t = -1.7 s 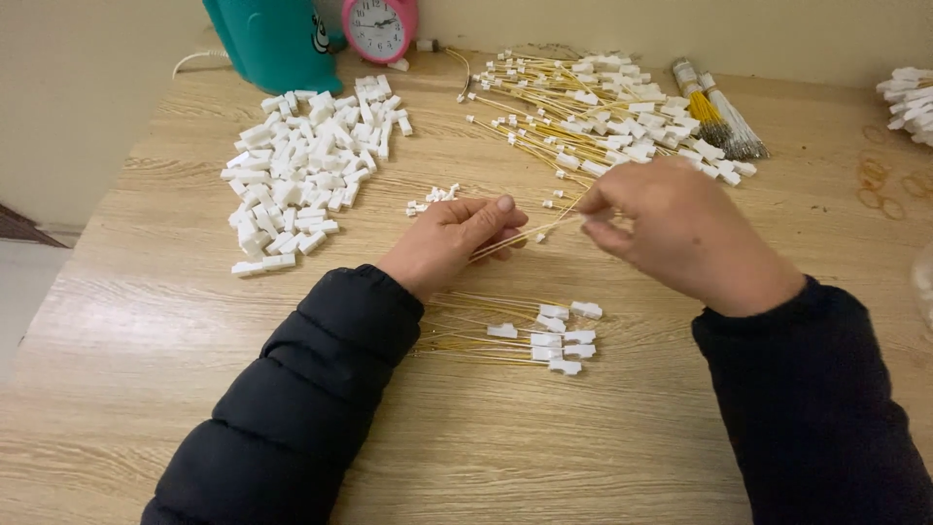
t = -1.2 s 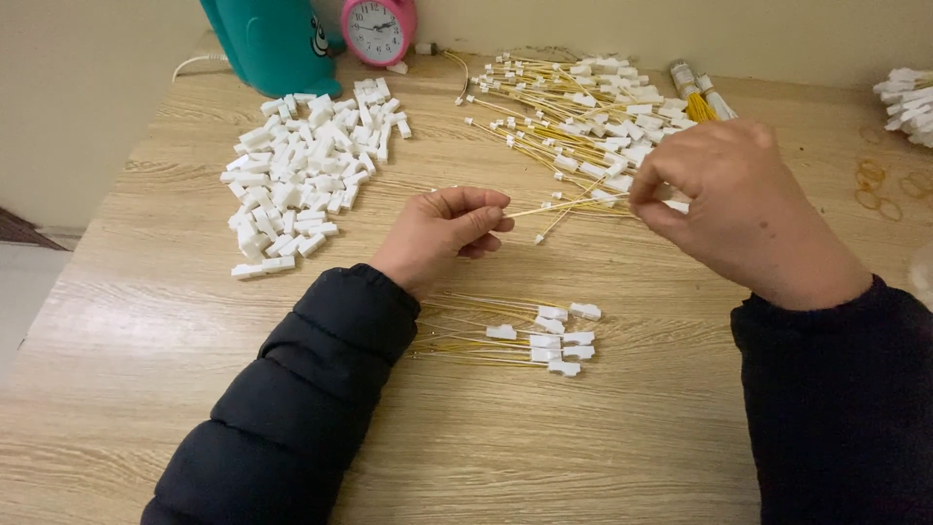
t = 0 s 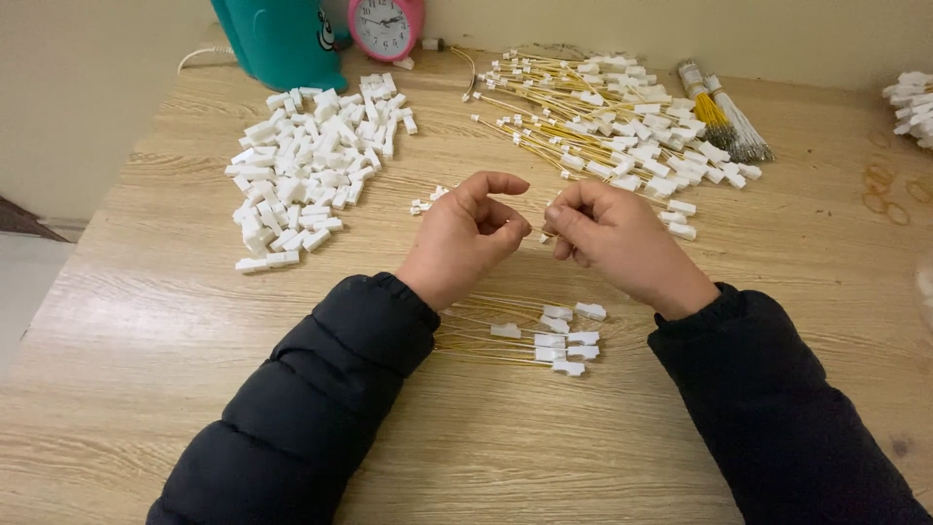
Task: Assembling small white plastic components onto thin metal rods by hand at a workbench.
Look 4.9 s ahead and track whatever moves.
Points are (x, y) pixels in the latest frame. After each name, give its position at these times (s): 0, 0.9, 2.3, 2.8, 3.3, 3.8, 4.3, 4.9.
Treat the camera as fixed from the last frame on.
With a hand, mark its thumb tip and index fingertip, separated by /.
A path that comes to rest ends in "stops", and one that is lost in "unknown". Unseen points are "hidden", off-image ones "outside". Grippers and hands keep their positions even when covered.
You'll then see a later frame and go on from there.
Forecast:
yellow and white wire pair with white plug: (554, 219) (556, 193) (583, 197) (584, 197) (577, 199) (539, 205) (573, 195) (569, 197)
left hand: (521, 230)/(527, 190) (465, 183)/(455, 172) (506, 205)/(520, 191) (507, 206)/(521, 192) (507, 203)/(518, 194) (499, 201)/(511, 193) (502, 204)/(514, 196) (505, 207)/(516, 198)
right hand: (555, 212)/(548, 223) (558, 201)/(559, 194) (559, 201)/(555, 206) (561, 198)/(558, 206) (539, 204)/(545, 210) (541, 218)/(548, 212) (548, 198)/(558, 202) (549, 194)/(562, 201)

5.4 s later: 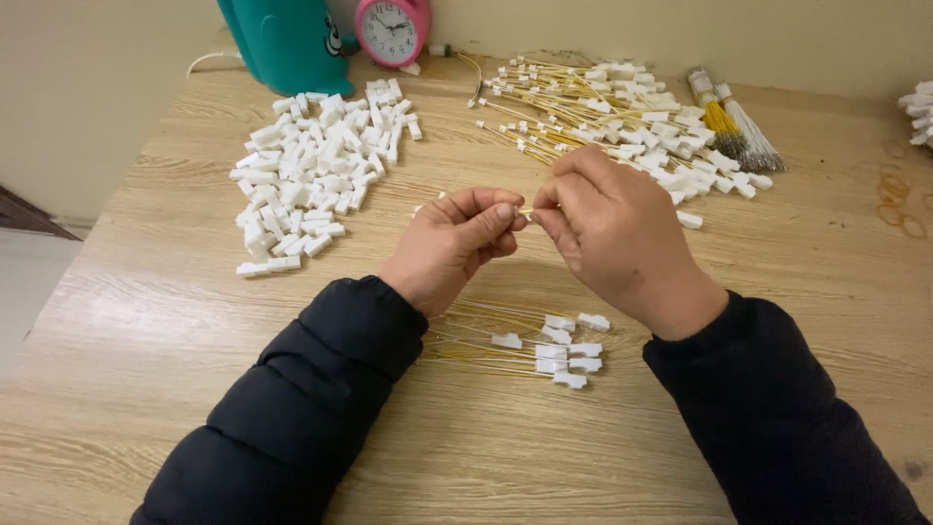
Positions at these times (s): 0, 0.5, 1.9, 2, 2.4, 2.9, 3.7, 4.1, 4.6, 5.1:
yellow and white wire pair with white plug: (535, 213) (571, 201) (543, 209) stops
yellow and white wire pair with white plug: (528, 312) (528, 312) (551, 235) (556, 243) (533, 239) (551, 235) (569, 224) (571, 224) (585, 216) (594, 218)
left hand: (506, 211)/(517, 204) (479, 190)/(481, 174) (532, 214)/(534, 213) (550, 243)/(556, 236) (517, 243)/(510, 256) (506, 240)/(503, 259) (459, 220)/(461, 204) (464, 217)/(459, 215) (504, 212)/(516, 187) (509, 215)/(516, 203)
right hand: (541, 201)/(552, 211) (583, 204)/(581, 196) (592, 232)/(602, 243) (575, 241)/(584, 252) (600, 235)/(610, 250) (546, 250)/(545, 221) (532, 226)/(527, 221) (528, 229)/(524, 223) (544, 205)/(540, 202) (555, 213)/(556, 217)

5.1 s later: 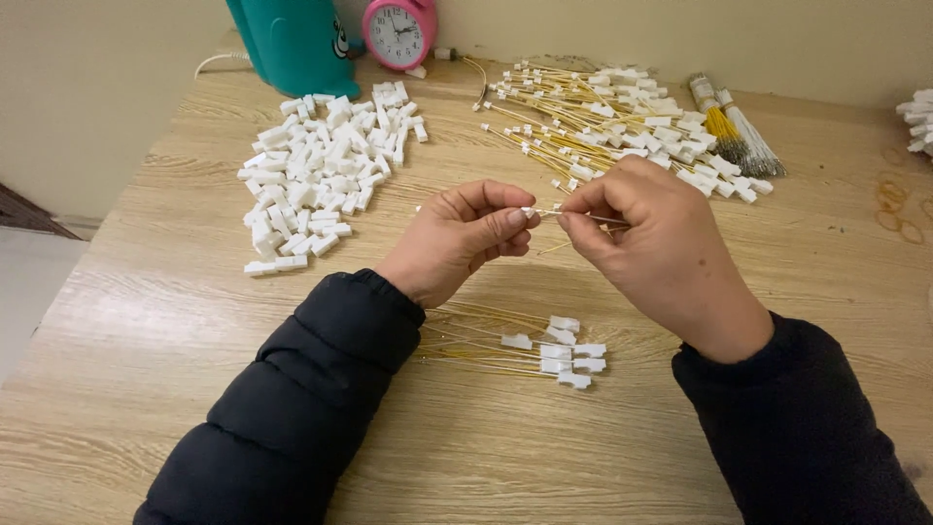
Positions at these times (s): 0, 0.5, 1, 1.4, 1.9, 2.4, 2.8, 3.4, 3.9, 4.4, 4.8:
yellow and white wire pair with white plug: (604, 222) (603, 225) (597, 227) (587, 231) (556, 210) (558, 211) (560, 211) (556, 211) (568, 232) (580, 254) (580, 254)
yellow and white wire pair with white plug: (501, 314) (501, 314) (501, 314) (501, 314) (501, 314) (501, 314) (501, 314) (501, 314) (501, 314) (506, 304) (531, 302)
tiny white plastic connector: (528, 213) (530, 213) (533, 216) (535, 221) (523, 209) (528, 214) (530, 214) (533, 219) (526, 233) (519, 247) (519, 247)
left hand: (520, 218)/(526, 206) (522, 218)/(529, 207) (522, 221)/(530, 209) (527, 225)/(533, 217) (513, 215)/(521, 206) (517, 218)/(526, 209) (518, 220)/(527, 210) (525, 222)/(529, 215) (516, 228)/(517, 224) (508, 240)/(525, 216) (525, 289)/(528, 275)
right hand: (567, 216)/(568, 220) (566, 217)/(569, 222) (568, 213)/(572, 221) (556, 220)/(560, 234) (551, 243)/(542, 233) (556, 217)/(563, 231) (560, 214)/(572, 236) (550, 211)/(562, 243) (555, 296)/(558, 295) (558, 333)/(570, 319) (553, 320)/(570, 307)

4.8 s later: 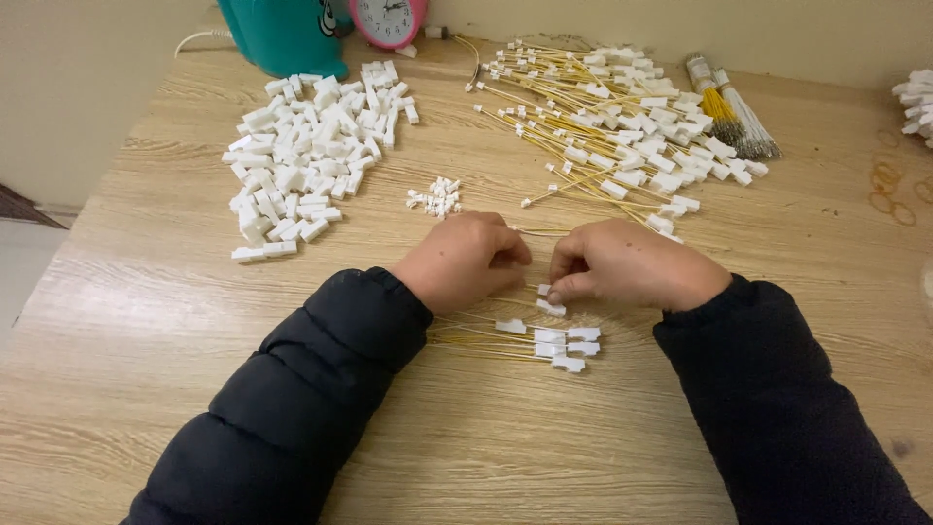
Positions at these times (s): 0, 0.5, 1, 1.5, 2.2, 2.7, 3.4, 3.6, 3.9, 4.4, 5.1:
yellow and white wire pair with white plug: (525, 286) (538, 254) (602, 212) (600, 209) (600, 190) (593, 201) (601, 209) stops
left hand: (518, 273)/(522, 258) (530, 253)/(526, 247) (514, 218)/(511, 232) (512, 206)/(508, 221) (459, 164)/(458, 146) (457, 202)/(457, 205) (505, 184)/(515, 183) (506, 186)/(516, 185) (506, 188)/(517, 184) (507, 191)/(521, 182) (510, 195)/(525, 182)
right hand: (547, 304)/(565, 290) (562, 262)/(573, 258) (671, 217)/(670, 221) (671, 219)/(668, 219) (568, 185)/(563, 189) (561, 196)/(551, 202) (559, 201)/(565, 222) (558, 205)/(567, 227) (561, 204)/(569, 222) (561, 207)/(565, 225) (552, 207)/(550, 205)

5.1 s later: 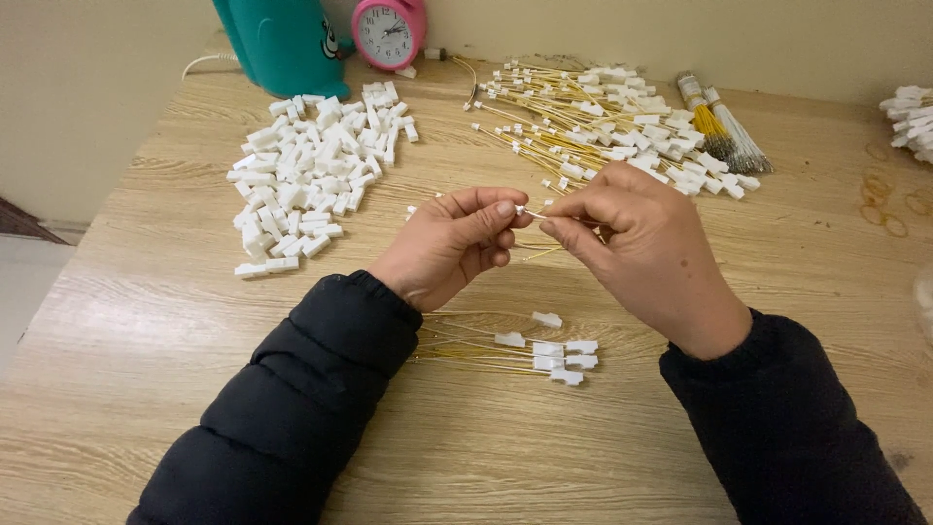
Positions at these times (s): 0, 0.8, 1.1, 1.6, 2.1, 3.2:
yellow and white wire pair with white plug: (590, 229) (582, 219) (578, 248) (575, 221) stops
right hand: (548, 223)/(546, 222) (544, 218)/(541, 199) (532, 272)/(529, 272) (548, 216)/(556, 230) (550, 216)/(564, 240) (538, 223)/(544, 227)

